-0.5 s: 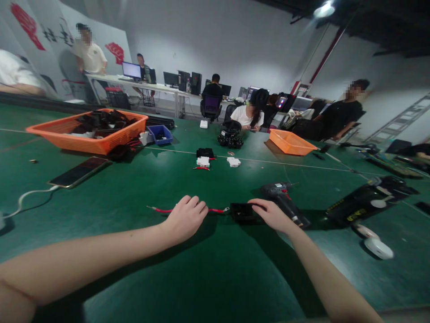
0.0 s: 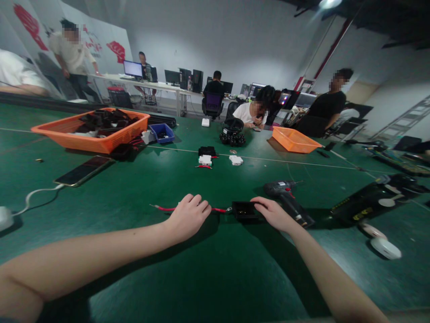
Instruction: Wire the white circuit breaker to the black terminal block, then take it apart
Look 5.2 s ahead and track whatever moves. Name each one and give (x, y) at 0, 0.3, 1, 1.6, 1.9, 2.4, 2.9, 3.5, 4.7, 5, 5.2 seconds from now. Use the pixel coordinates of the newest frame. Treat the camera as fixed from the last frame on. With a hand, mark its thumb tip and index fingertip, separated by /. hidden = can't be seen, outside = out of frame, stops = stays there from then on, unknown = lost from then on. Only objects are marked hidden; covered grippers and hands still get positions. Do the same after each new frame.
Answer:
black terminal block: (247, 212) (242, 214) (242, 215) (242, 215) (242, 215) (242, 215) (242, 215) (242, 215) (231, 216) stops
left hand: (205, 213)/(209, 207) (205, 213)/(208, 208) (205, 214)/(206, 211) (205, 214)/(206, 210) (205, 214)/(207, 211) (205, 213)/(206, 211) (205, 213)/(207, 210) (204, 212)/(204, 212) stops
right hand: (255, 204)/(249, 203) (249, 205)/(243, 206) (258, 206)/(252, 203) (258, 202)/(255, 201) (260, 203)/(257, 202) (259, 205)/(259, 202) (259, 204)/(260, 205) (257, 205)/(258, 206) (232, 206)/(232, 205) stops

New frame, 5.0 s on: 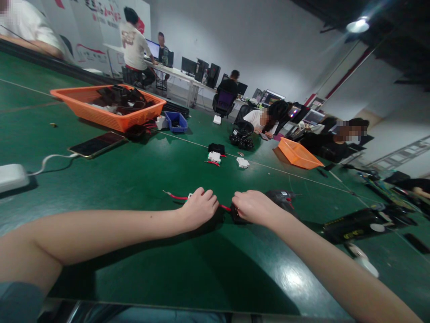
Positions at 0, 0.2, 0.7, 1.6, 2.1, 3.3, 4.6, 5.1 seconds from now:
black terminal block: (236, 215) (237, 216) (242, 215) (244, 218) stops
right hand: (239, 205)/(239, 207) (239, 207)/(240, 208) (241, 225)/(239, 203) (245, 224)/(240, 211) (245, 226)/(240, 213) stops

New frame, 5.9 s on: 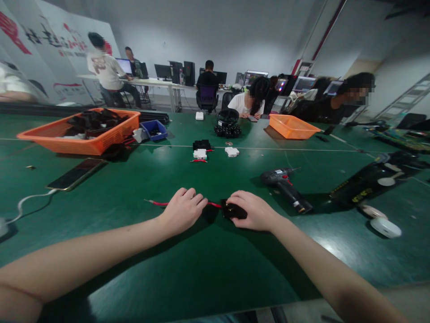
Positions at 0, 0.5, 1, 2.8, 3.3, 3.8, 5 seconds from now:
black cordless drill: (286, 187) (286, 187) (286, 187) (284, 179) hidden hidden (271, 205)
right hand: (235, 218)/(226, 205) (235, 218)/(228, 207) (235, 217)/(228, 208) (275, 172)/(275, 181) unknown

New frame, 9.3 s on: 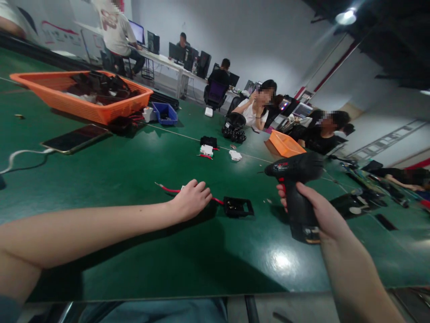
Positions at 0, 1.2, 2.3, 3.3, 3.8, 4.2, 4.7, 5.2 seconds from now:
white circuit breaker with red wires: (184, 189) hidden (193, 192) stops
left hand: (206, 200)/(205, 199) (209, 200)/(210, 198) (210, 248)/(201, 243) (206, 245)/(201, 239) (204, 245)/(200, 236) (204, 244)/(201, 238) (208, 245)/(202, 239) (211, 239)/(204, 236)

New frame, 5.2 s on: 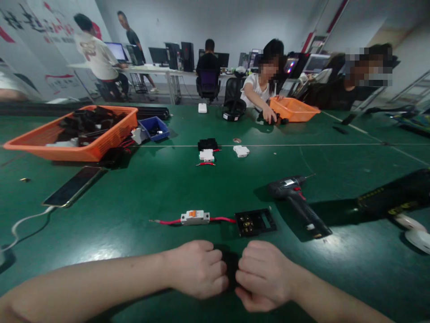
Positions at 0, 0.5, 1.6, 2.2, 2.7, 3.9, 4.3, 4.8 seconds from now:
black terminal block: (255, 222) (249, 223) (245, 202) stops
white circuit breaker with red wires: (195, 217) (190, 219) (192, 200) stops
left hand: (224, 284)/(215, 279) (187, 224)/(207, 208) (204, 300)/(193, 300) (195, 308)/(183, 303) stops
right hand: (238, 284)/(242, 283) (256, 232)/(246, 209) (215, 299)/(226, 290) (207, 306)/(224, 299) (206, 304)/(225, 298) stops

